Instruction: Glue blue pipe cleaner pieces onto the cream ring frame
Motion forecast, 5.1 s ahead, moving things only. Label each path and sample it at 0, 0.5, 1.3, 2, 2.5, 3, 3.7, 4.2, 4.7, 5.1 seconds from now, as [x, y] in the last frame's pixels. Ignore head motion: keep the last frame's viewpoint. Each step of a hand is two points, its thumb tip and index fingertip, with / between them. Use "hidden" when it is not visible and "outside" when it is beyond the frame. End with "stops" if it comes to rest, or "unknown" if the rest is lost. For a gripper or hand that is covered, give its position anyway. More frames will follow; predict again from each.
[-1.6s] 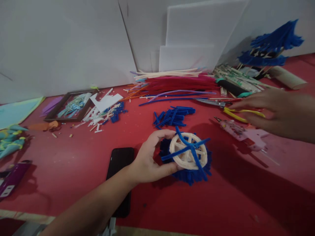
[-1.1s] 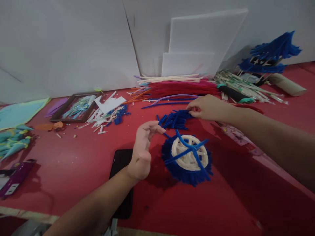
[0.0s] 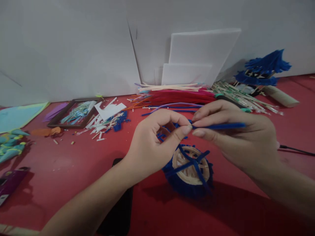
short blue pipe cleaner piece: [218, 126] [201, 147] [223, 161] [222, 159] [217, 162] [206, 162] [209, 166] [202, 162] stops
left hand: [191, 126]/[188, 131] [187, 135]/[190, 144] [184, 138]/[186, 143] [190, 143]/[197, 154] [187, 159]/[188, 142] [194, 185]/[187, 146] [197, 168]/[196, 158] [202, 169]/[199, 167] stops
right hand: [189, 131]/[193, 129] [205, 155]/[207, 165] [236, 161]/[216, 175] [252, 164]/[243, 170] [238, 170]/[229, 173] [225, 166]/[216, 173] [222, 167]/[216, 165] [204, 161]/[204, 163] [203, 159]/[203, 164] [201, 158]/[202, 162]

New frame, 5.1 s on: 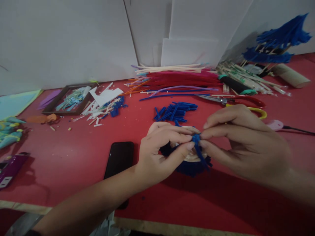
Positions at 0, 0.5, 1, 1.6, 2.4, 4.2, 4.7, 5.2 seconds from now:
pink hot glue gun: [275, 126] [275, 126] [275, 126] [275, 126] [275, 126] [254, 126] [258, 140] [263, 162]
short blue pipe cleaner piece: [198, 140] [201, 142] [199, 140] [209, 145] [204, 147] hidden hidden hidden
left hand: [199, 146]/[195, 146] [196, 144]/[193, 138] [196, 142]/[194, 142] [185, 145]/[182, 127] [201, 183]/[193, 132] [198, 174]/[188, 128] [202, 176]/[183, 128] [200, 176]/[187, 131]
right hand: [198, 136]/[199, 140] [200, 138]/[194, 134] [202, 137]/[196, 138] [214, 137]/[203, 129] [219, 151]/[211, 153] [249, 124]/[248, 117] unknown

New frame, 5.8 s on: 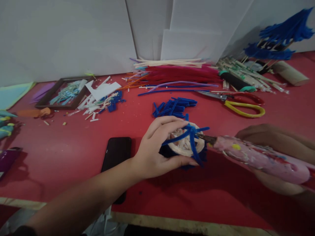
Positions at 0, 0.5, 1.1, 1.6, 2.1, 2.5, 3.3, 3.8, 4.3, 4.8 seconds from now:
cream ring frame with blue fringe: [185, 142] [185, 143] [184, 141] [185, 142] [184, 142] [184, 142] [184, 143] [181, 148] stops
pink hot glue gun: [258, 158] [259, 153] [271, 151] [270, 150] [270, 150] [270, 150] [234, 126] [239, 124] stops
pile of cut blue pipe cleaners: [173, 108] [173, 108] [173, 108] [173, 108] [173, 108] [173, 108] [173, 108] [173, 108] [167, 108] [180, 103]
left hand: [202, 172]/[192, 127] [196, 170]/[193, 127] [186, 173]/[183, 122] [182, 168]/[179, 122] [181, 168]/[181, 123] [181, 168]/[181, 123] [171, 147]/[173, 113] [140, 113]/[157, 116] [131, 103]/[150, 118] [136, 101]/[152, 117]
right hand: [248, 157]/[240, 148] [246, 150]/[236, 142] [261, 149]/[247, 148] [266, 150]/[252, 148] [264, 149]/[254, 150] [271, 150]/[258, 152] [246, 130]/[227, 126] [176, 110]/[174, 94] [158, 119]/[152, 112] [176, 105]/[178, 104]

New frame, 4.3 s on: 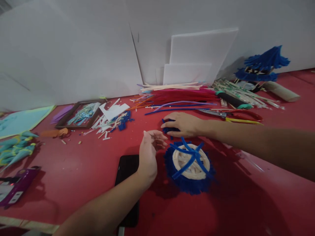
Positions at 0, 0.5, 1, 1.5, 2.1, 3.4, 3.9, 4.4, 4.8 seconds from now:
short blue pipe cleaner piece: hidden hidden hidden hidden [179, 101] [219, 121] [223, 131] [218, 132] [210, 136]
pile of cut blue pipe cleaners: [175, 127] [187, 124] [187, 124] [191, 118] stops
left hand: [144, 124]/[160, 136] [148, 123]/[161, 135] [148, 122]/[161, 135] [147, 121]/[161, 135] [154, 103]/[157, 110] [200, 127]/[198, 127] [202, 130]/[201, 138] [186, 126]/[196, 131] [185, 127]/[197, 136]
right hand: [166, 135]/[160, 129] [181, 122]/[184, 121] [176, 116]/[177, 109] [180, 108]/[180, 104] [193, 96]/[192, 94] [206, 125]/[209, 127] [202, 139]/[206, 138] [205, 137]/[214, 139] [221, 141]/[212, 144]

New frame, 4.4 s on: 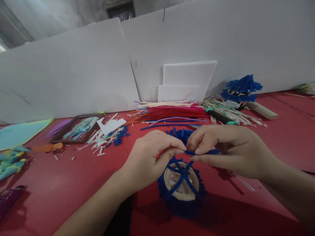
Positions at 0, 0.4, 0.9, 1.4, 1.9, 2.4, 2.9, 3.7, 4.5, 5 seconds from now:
cream ring frame with blue fringe: [182, 186] [182, 186] [182, 186] [182, 186] [182, 186] [182, 186] [182, 177] [182, 179] [182, 180] [182, 186]
short blue pipe cleaner piece: [203, 153] [196, 157] [207, 155] [218, 167] [208, 172] [215, 151] [210, 177] [196, 176] [196, 177] [191, 174]
left hand: [176, 146]/[185, 152] [175, 147]/[185, 156] [182, 148]/[186, 153] [187, 154]/[191, 166] [182, 155]/[190, 167] [204, 202]/[170, 143] [176, 188]/[178, 145] [185, 183]/[189, 155] [186, 179]/[189, 163] [190, 180]/[191, 171]
right hand: [192, 158]/[200, 160] [205, 162]/[197, 165] [194, 172]/[186, 150] [203, 176]/[206, 178] [227, 168]/[211, 177] [229, 155]/[230, 163] [228, 184]/[226, 192] [208, 183]/[207, 189] [211, 177]/[205, 177] [195, 173]/[195, 180]

